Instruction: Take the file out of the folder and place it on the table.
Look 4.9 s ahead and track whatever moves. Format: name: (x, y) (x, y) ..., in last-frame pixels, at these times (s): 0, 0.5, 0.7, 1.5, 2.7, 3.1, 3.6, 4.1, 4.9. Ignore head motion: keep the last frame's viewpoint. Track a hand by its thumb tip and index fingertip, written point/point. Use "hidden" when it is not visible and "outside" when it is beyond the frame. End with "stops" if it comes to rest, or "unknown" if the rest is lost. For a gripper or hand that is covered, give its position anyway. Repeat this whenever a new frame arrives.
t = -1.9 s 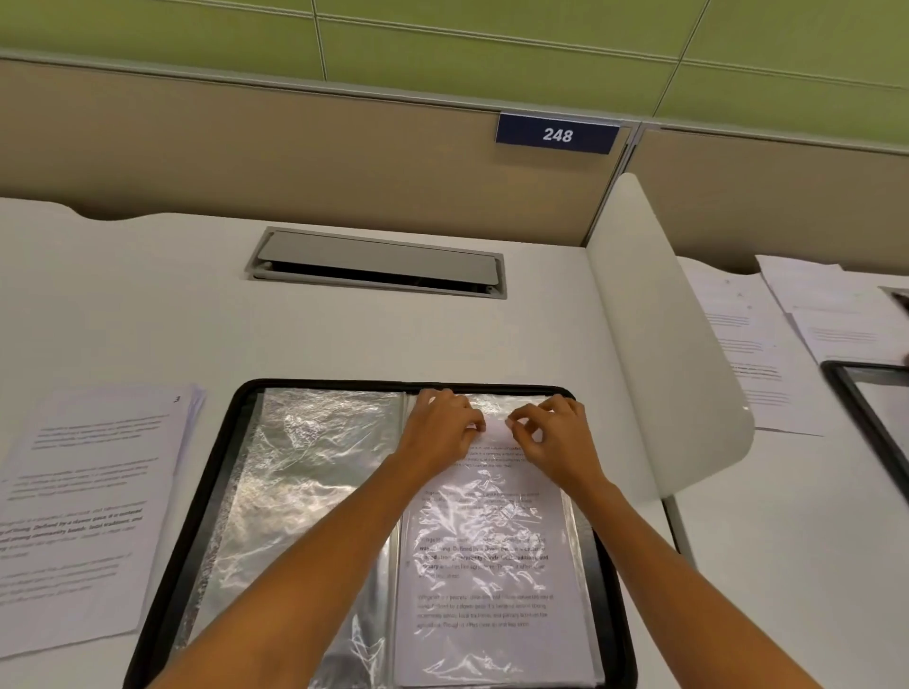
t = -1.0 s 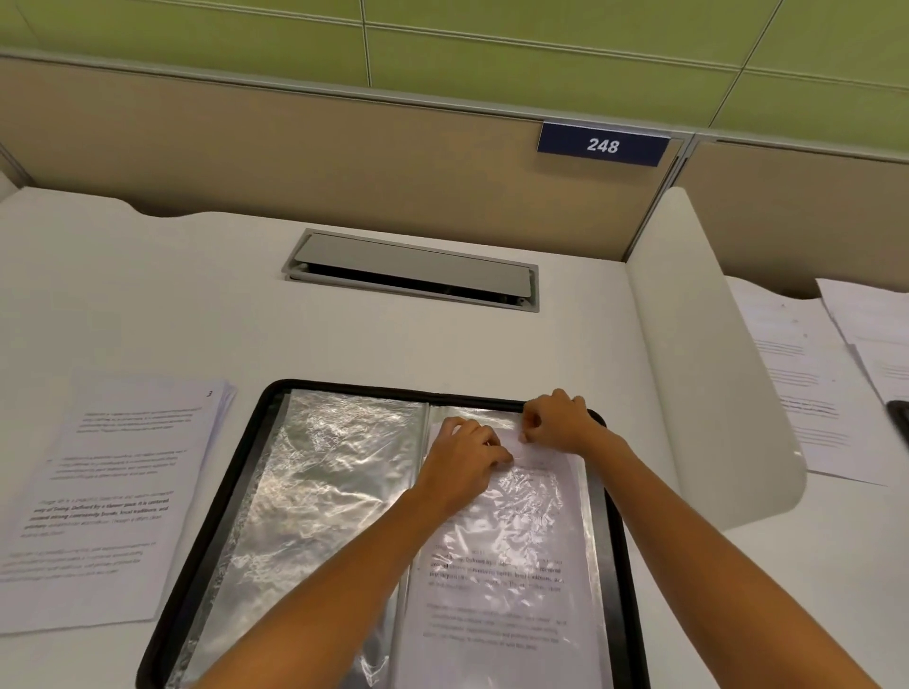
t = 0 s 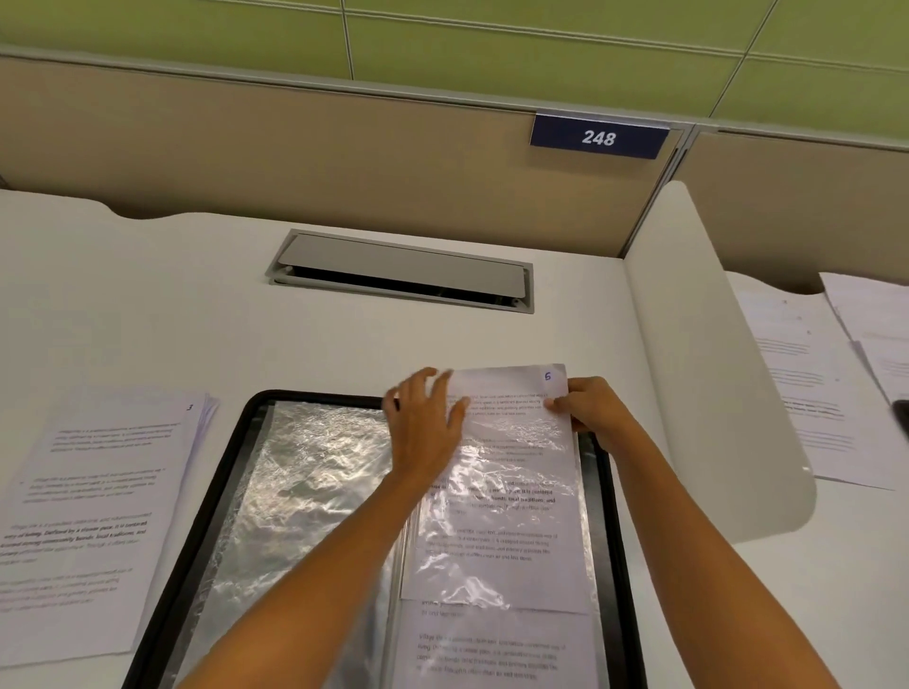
printed sheet marked 6: (500, 483) (493, 404) (490, 371) (490, 259) (85, 510) (81, 523) stops
left hand: (469, 400)/(450, 377) (440, 347)/(433, 362) (435, 324)/(430, 333) (418, 288)/(418, 288) outside outside (37, 513)/outside (313, 477)/(305, 430) (491, 504)/(474, 439)
right hand: (548, 408)/(546, 399) (546, 327)/(544, 321) (538, 338)/(537, 333) (549, 285)/(547, 276) (167, 500)/(172, 494) (166, 518)/(166, 523) (199, 490)/(201, 493) (404, 462)/(420, 432) (523, 465)/(559, 430)

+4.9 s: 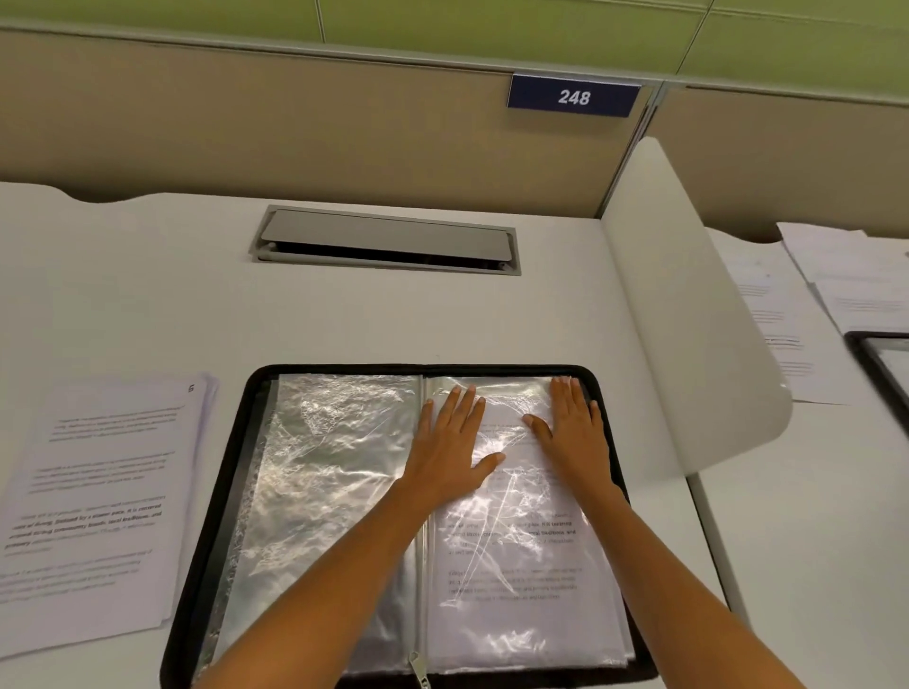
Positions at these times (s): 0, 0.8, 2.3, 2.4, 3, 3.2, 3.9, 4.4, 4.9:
clear plastic sleeve: (523, 514) (519, 515) (315, 524) (316, 525) (323, 521) stops
left hand: (501, 451)/(478, 394) (503, 406)/(499, 397) (300, 404)/(299, 375) (318, 409)/(321, 378) (444, 424)/(441, 385) (472, 429)/(468, 386) (520, 396)/(525, 386) (517, 402)/(529, 398) (513, 395)/(518, 395)
right hand: (528, 412)/(556, 380) (536, 369)/(549, 346) (281, 535)/(272, 512) (314, 499)/(306, 479) (520, 434)/(548, 376) (528, 431)/(548, 382) (566, 385)/(557, 359) (540, 388)/(545, 379) (537, 380)/(536, 372)

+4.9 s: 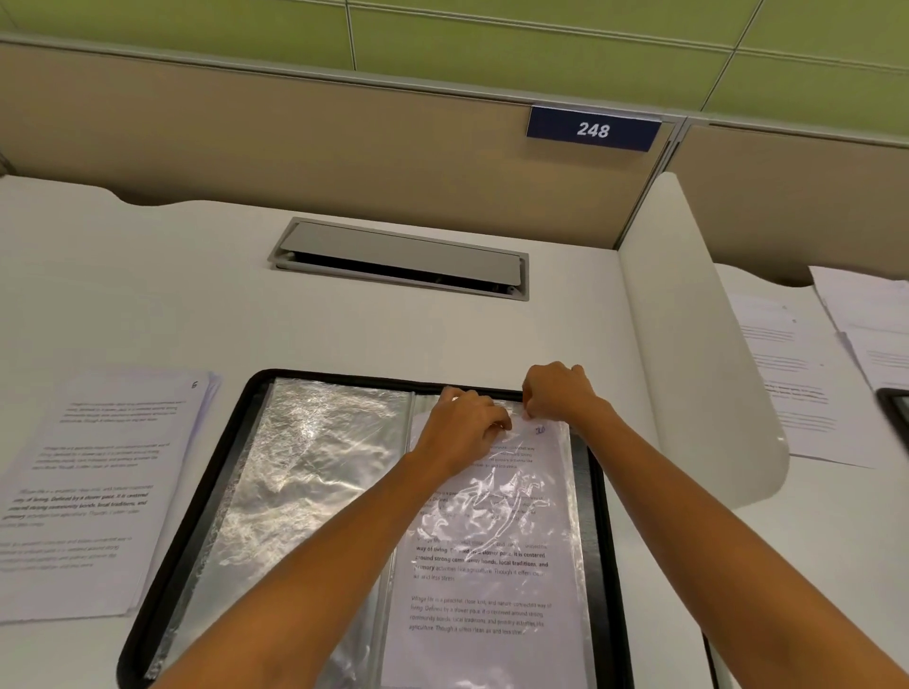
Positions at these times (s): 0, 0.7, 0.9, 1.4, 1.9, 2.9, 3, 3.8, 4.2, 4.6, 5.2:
printed sheet marked 10: (487, 543) (486, 556) (485, 534) (483, 477) (493, 417) (506, 259) (498, 251) (232, 409) (127, 478) (104, 495) (119, 485)
left hand: (501, 422)/(507, 422) (503, 428)/(510, 430) (502, 426)/(510, 427) (502, 418)/(506, 411) (436, 362)/(418, 374) (427, 288)/(426, 287) (421, 285)/(421, 285) (136, 401)/(139, 391) (8, 465)/(17, 451) outside outside
right hand: (530, 408)/(531, 400) (530, 433)/(535, 427) (526, 409)/(532, 410) (509, 384)/(530, 368) (542, 335)/(540, 330) (560, 275)/(557, 269) (561, 275)/(557, 271) (295, 398)/(298, 395) (181, 463)/(186, 457) (156, 490)/(167, 486) (184, 462)/(188, 455)

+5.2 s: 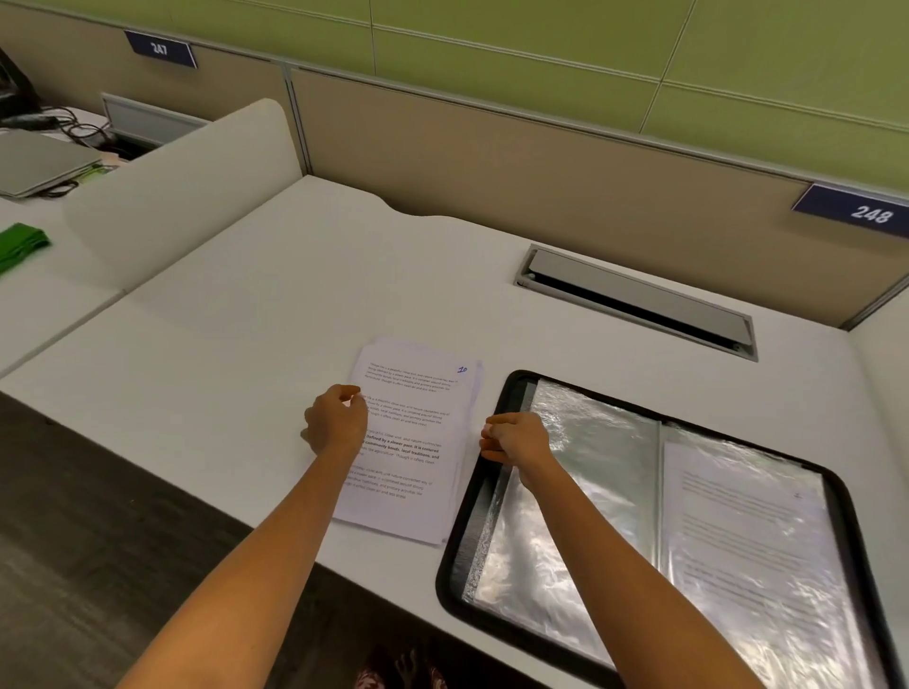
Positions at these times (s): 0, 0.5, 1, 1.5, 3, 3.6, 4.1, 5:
printed sheet marked 10: (406, 436) (382, 434) stops
printed sheet marked 4: hidden hidden hidden hidden (761, 594) (761, 594) (743, 584) (741, 537)
clear plastic sleeve: (760, 557) (760, 557) (760, 557) (760, 557) (589, 518) (573, 507) stops
left hand: (350, 395)/(350, 391) (534, 406)/(535, 399) (683, 458)/(685, 440) (777, 490)/(744, 473) (663, 402)/(666, 385) (747, 467)/(757, 442) (743, 473)/(741, 475) (751, 461)/(747, 447)
right hand: (489, 431)/(487, 426) (615, 443)/(615, 422) (728, 502)/(744, 470) (782, 503)/(783, 471) (813, 476)/(800, 464) (818, 482)/(806, 480) (767, 458)/(754, 456) (775, 427)/(772, 431)

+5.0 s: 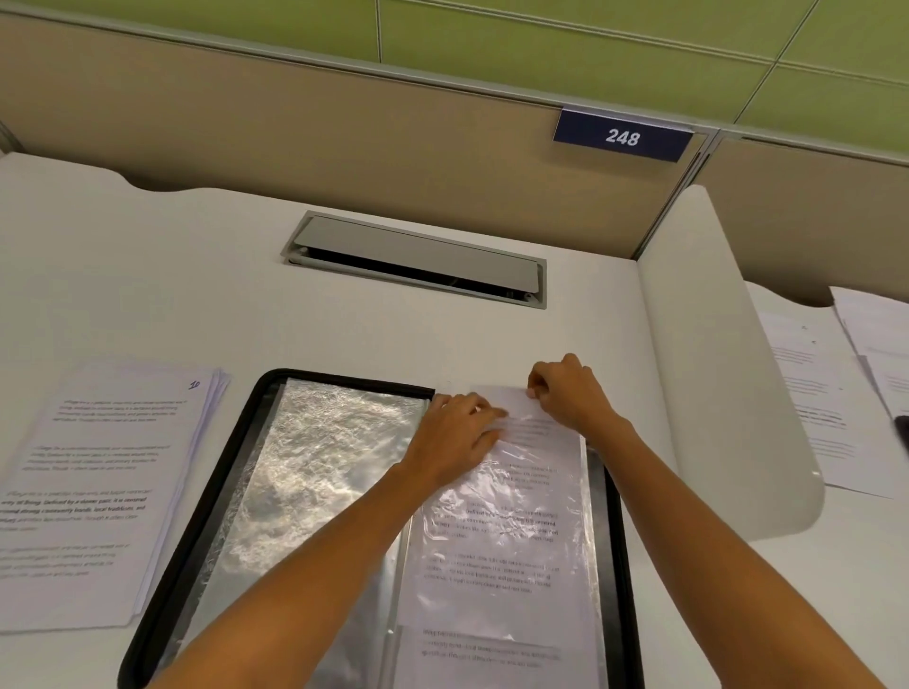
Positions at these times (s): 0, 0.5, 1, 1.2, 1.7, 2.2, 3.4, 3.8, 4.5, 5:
printed sheet marked 4: (497, 511) (500, 482) (509, 433) (511, 393) (533, 278) (459, 276) (104, 486) (109, 490) (91, 488) (91, 488)
left hand: (501, 429)/(503, 412) (468, 374)/(452, 362) (469, 357)/(451, 355) (462, 362)/(458, 363) (453, 286)/(451, 281) (373, 293)/(374, 296) outside outside (186, 425)/(189, 403) (387, 422)/(396, 408)
right hand: (533, 384)/(535, 387) (545, 354)/(554, 354) (574, 359)/(572, 363) (585, 325)/(579, 326) (584, 309)/(579, 308) (537, 302)/(533, 300) (168, 473)/(173, 470) (175, 482)/(182, 479) (376, 443)/(380, 426) (511, 474)/(554, 431)

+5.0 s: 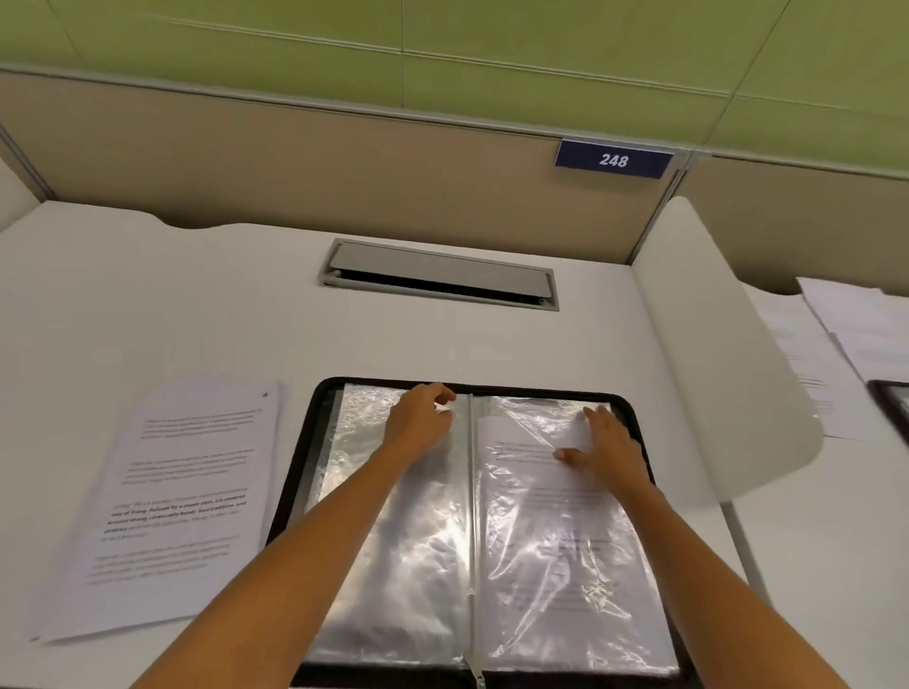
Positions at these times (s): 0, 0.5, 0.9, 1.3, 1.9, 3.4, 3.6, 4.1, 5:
printed sheet marked 8: hidden hidden hidden (564, 534) (564, 534) (564, 534) (564, 534) (561, 538) (554, 456)
clear plastic sleeve: (565, 526) (572, 531) (539, 525) (383, 523) (389, 517) (375, 517) stops
left hand: (446, 412)/(451, 399) (579, 419)/(552, 437) (499, 404)/(500, 407) (361, 412)/(363, 417) (351, 362)/(353, 395) (564, 429)/(565, 428) (561, 436)/(563, 432) (558, 447)/(561, 439) (563, 424)/(560, 417)
right hand: (555, 452)/(586, 413) (569, 446)/(569, 422) (584, 423)/(581, 414) (572, 443)/(586, 404) (591, 412)/(593, 392) (594, 424)/(594, 422) (579, 391)/(573, 391) (569, 428)/(567, 420) (565, 357)/(570, 353)

